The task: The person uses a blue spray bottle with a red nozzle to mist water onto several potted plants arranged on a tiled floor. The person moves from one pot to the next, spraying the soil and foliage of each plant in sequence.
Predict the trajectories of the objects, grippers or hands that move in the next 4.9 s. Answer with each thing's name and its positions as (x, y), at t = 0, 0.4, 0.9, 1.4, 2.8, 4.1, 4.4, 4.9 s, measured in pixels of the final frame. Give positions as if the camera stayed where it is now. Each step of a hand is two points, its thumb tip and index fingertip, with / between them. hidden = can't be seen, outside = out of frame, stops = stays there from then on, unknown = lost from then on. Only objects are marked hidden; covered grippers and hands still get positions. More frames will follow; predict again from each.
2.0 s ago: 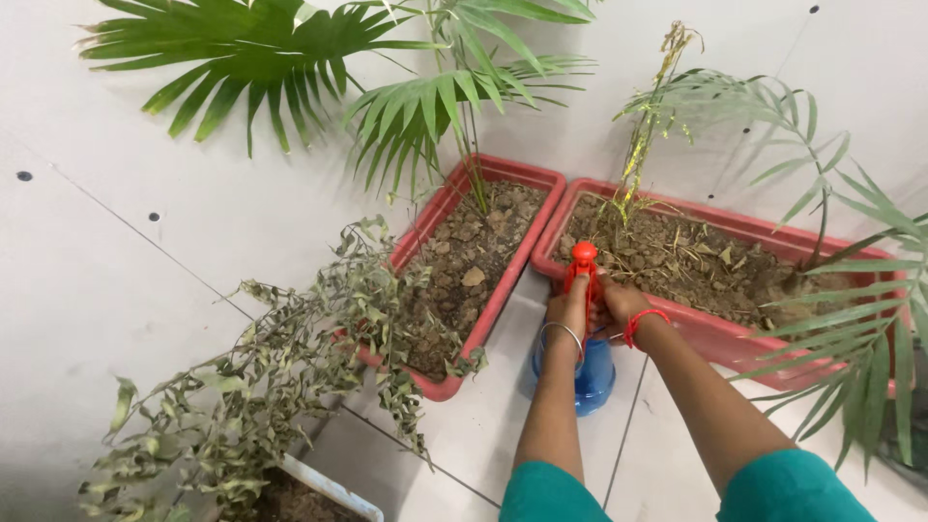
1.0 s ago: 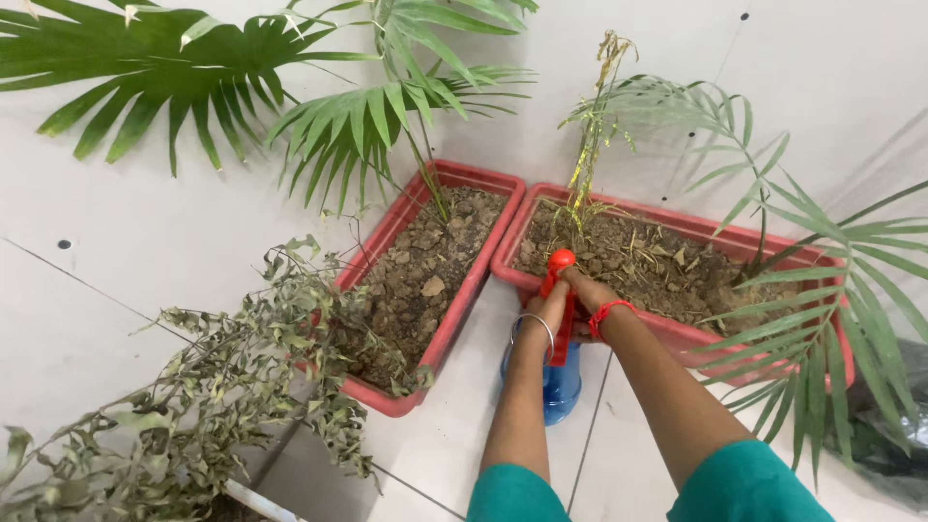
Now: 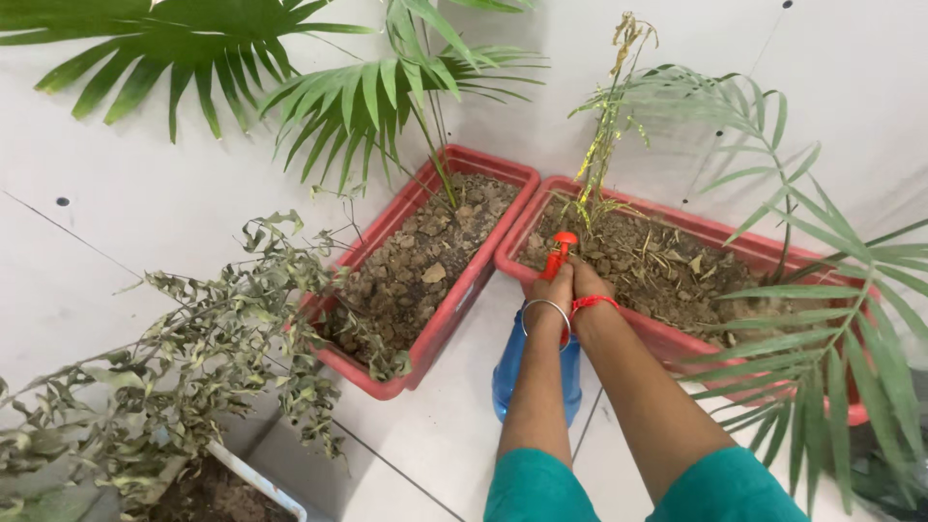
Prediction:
blue spray bottle with red pump nozzle: (551, 334) (551, 334) (545, 331) (566, 331) (559, 335) (552, 323) (534, 317) (520, 310)
left hand: (567, 267)/(559, 278) (564, 269)/(559, 285) (564, 255)/(575, 284) (575, 252)/(588, 280) (570, 261)/(568, 277) (548, 249)/(562, 275) (534, 248)/(549, 272) (520, 255)/(535, 272)
right hand: (569, 253)/(565, 265) (569, 258)/(569, 275) (567, 259)/(569, 284) (576, 248)/(580, 274) (576, 253)/(569, 265) (551, 257)/(560, 274) (544, 250)/(553, 269) (514, 244)/(492, 223)

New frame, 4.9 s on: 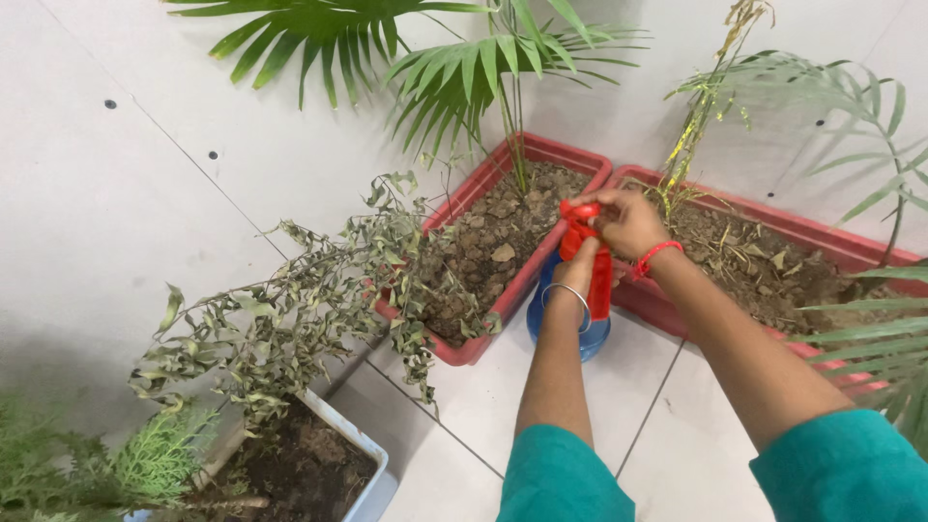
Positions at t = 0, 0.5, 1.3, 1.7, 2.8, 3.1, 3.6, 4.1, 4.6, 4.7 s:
left hand: (596, 238)/(609, 257) (577, 240)/(585, 251) (567, 227)/(582, 238) (556, 217)/(599, 247) (566, 223)/(592, 234) (555, 222)/(584, 238) (542, 224)/(577, 245) (542, 221)/(580, 246) (550, 227)/(577, 242) (556, 225)/(583, 240)
right hand: (593, 226)/(572, 202) (604, 179)/(569, 145) (580, 311)/(579, 249) (593, 289)/(578, 259) (580, 289)/(577, 272) (578, 291)/(572, 258) (578, 300)/(574, 279) (579, 296)/(570, 271) (572, 290)/(568, 258) (574, 290)/(568, 260)

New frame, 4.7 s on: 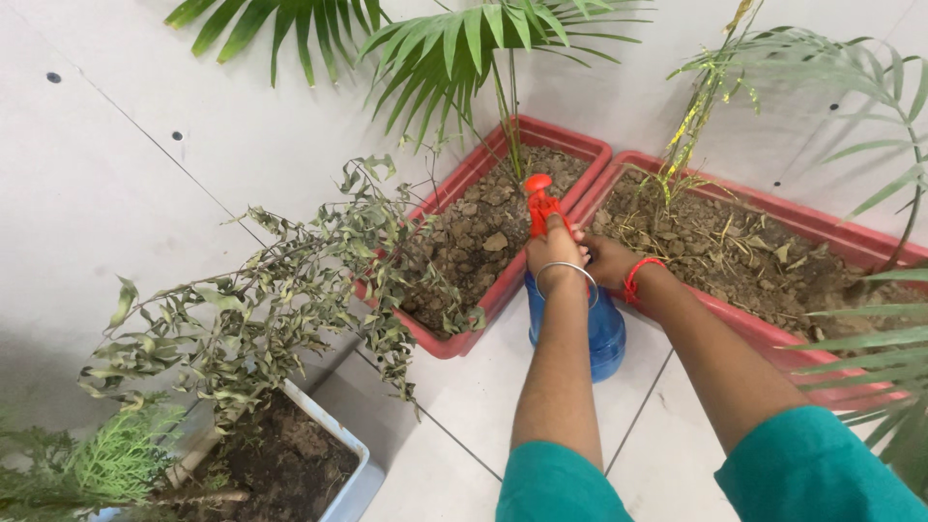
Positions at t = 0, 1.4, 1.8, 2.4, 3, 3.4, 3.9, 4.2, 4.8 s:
blue spray bottle with red pump nozzle: (586, 290) (594, 292) (594, 299) (572, 296) (630, 290) (648, 320) (700, 335) (723, 345) (727, 356)
left hand: (551, 212)/(578, 228) (564, 211)/(589, 228) (539, 213)/(576, 241) (563, 211)/(584, 251) (640, 242)/(642, 286) (684, 264)/(677, 303) (748, 281)/(730, 321) (768, 288)/(750, 329) (779, 292)/(762, 334)
right hand: (568, 280)/(562, 249) (587, 285)/(581, 257) (579, 291)/(568, 260) (586, 285)/(575, 264) (659, 191)/(669, 184) (782, 165)/(793, 138) (815, 234)/(818, 243) (762, 386)/(753, 349) (754, 342)/(754, 349)

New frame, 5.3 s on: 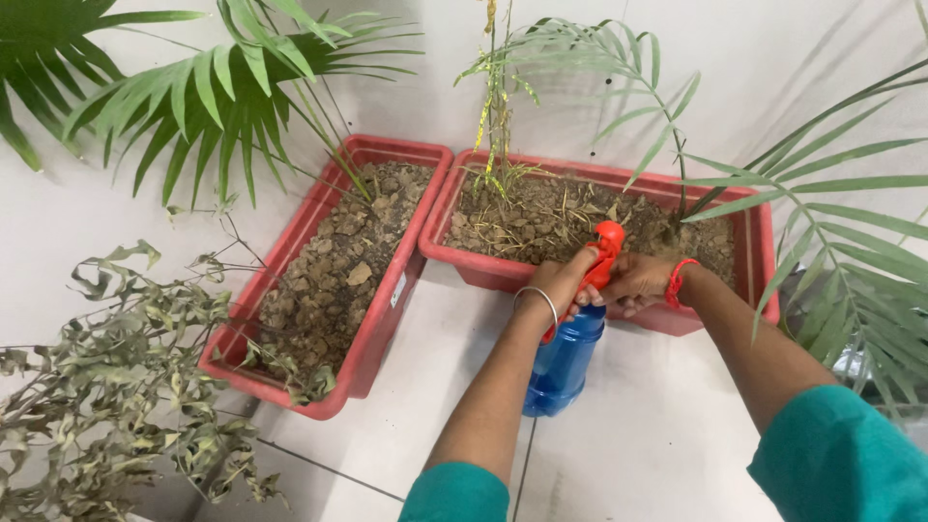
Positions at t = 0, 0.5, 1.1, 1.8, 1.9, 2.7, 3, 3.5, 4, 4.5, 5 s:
blue spray bottle with red pump nozzle: (573, 322) (567, 318) (568, 296) (548, 302) (551, 301) (569, 305) (575, 312) (569, 318) (566, 321) (559, 332) (547, 319)
left hand: (593, 250)/(591, 295) (567, 222)/(574, 287) (584, 216)/(583, 253) (550, 217)/(551, 261) (555, 213)/(553, 270) (572, 212)/(581, 248) (579, 224)/(585, 250) (562, 221)/(581, 253) (557, 225)/(566, 260) (548, 232)/(553, 265) (555, 230)/(556, 267)
right hand: (598, 300)/(591, 297) (588, 292)/(579, 284) (593, 256)/(580, 249) (564, 244)/(564, 260) (566, 252)/(568, 260) (583, 252)/(595, 261) (589, 255)/(603, 268) (578, 261)/(598, 274) (572, 263)/(596, 278) (564, 263)/(585, 284) (559, 271)/(568, 280)

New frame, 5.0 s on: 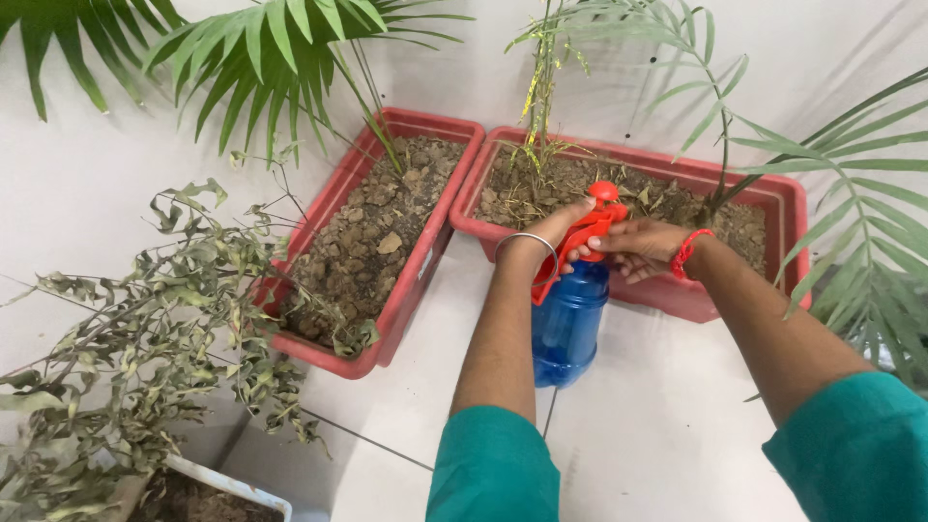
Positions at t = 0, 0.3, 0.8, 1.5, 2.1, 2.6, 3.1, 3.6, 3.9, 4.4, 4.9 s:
blue spray bottle with red pump nozzle: (577, 290) (574, 283) (534, 286) (501, 294) (493, 289) (498, 288) (499, 293) (499, 293) (501, 291) (504, 283) (502, 282)
left hand: (592, 202)/(589, 239) (592, 217)/(592, 246) (547, 220)/(551, 243) (507, 229)/(514, 257) (489, 225)/(497, 248) (495, 227)/(502, 250) (492, 222)/(501, 249) (499, 223)/(505, 245) (503, 223)/(508, 243) (501, 219)/(512, 240) (501, 215)/(508, 236)
right hand: (593, 243)/(600, 253) (592, 254)/(588, 254) (568, 249)/(574, 247) (517, 134)/(538, 122) (532, 223)/(518, 198) (557, 278)/(557, 268) (545, 277)/(533, 251) (548, 281)/(538, 262) stops

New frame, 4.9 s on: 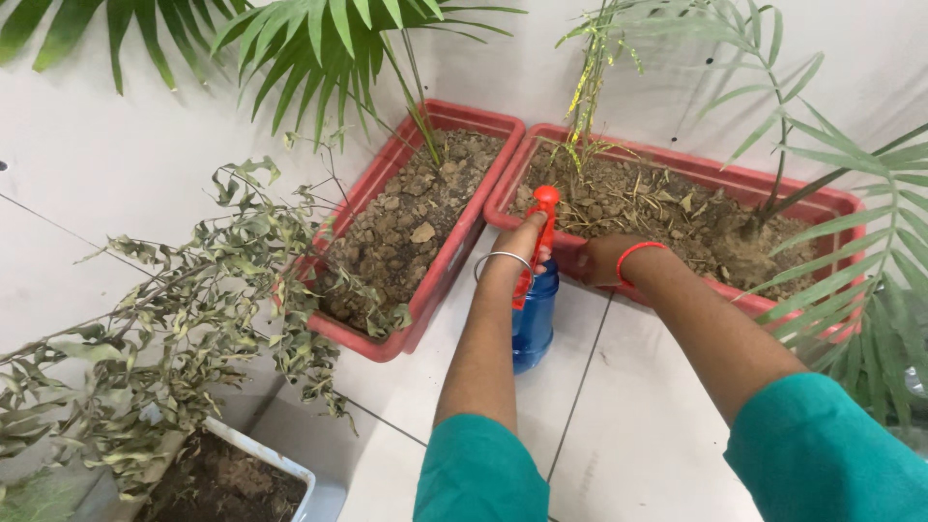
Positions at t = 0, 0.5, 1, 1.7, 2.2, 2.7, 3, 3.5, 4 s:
right hand: (585, 283)/(578, 269) (584, 284)/(578, 269) (586, 284)/(577, 269) (577, 282)/(577, 273) (576, 286)/(580, 279) (577, 280)/(571, 263) (579, 279)/(570, 255) (580, 276)/(570, 247) (578, 279)/(565, 259)

